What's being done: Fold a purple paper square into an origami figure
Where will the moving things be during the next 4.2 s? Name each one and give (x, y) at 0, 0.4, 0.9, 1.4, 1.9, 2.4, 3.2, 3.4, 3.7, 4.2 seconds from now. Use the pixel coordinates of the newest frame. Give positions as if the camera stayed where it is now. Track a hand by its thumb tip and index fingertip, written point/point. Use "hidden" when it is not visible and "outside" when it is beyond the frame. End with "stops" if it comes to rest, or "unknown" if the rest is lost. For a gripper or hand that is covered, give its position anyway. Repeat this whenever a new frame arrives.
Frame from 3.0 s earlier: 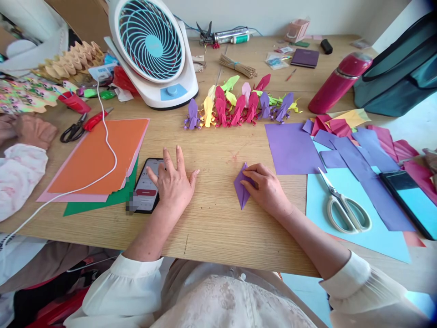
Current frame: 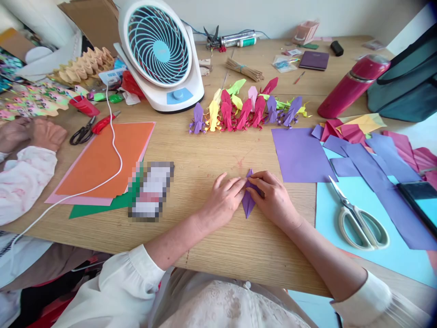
folded purple origami paper: (249, 194) (249, 193) (249, 193) (250, 193) (258, 179) (257, 183) (266, 183) stops
left hand: (240, 196)/(248, 188) (241, 197)/(251, 191) (239, 196)/(251, 190) (247, 189)/(245, 185) (260, 178)/(253, 167) (266, 183)/(256, 183) (278, 179)/(266, 181) (281, 178)/(267, 182) (280, 177)/(266, 181) (280, 171)/(264, 178)
right hand: (251, 186)/(244, 182) (256, 184)/(244, 181) (255, 184)/(244, 181) (258, 187)/(257, 173) (265, 179)/(264, 175) (260, 186)/(268, 189) (258, 189)/(266, 199) (258, 187)/(270, 202) (257, 186)/(268, 198) (256, 184)/(251, 197)

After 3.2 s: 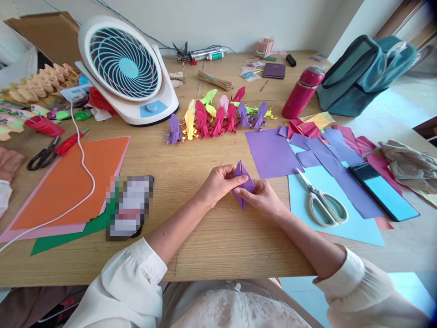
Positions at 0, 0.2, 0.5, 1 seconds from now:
right hand: (235, 189)/(245, 198) (235, 188)/(249, 200) (235, 187)/(248, 197) (234, 186)/(232, 199)

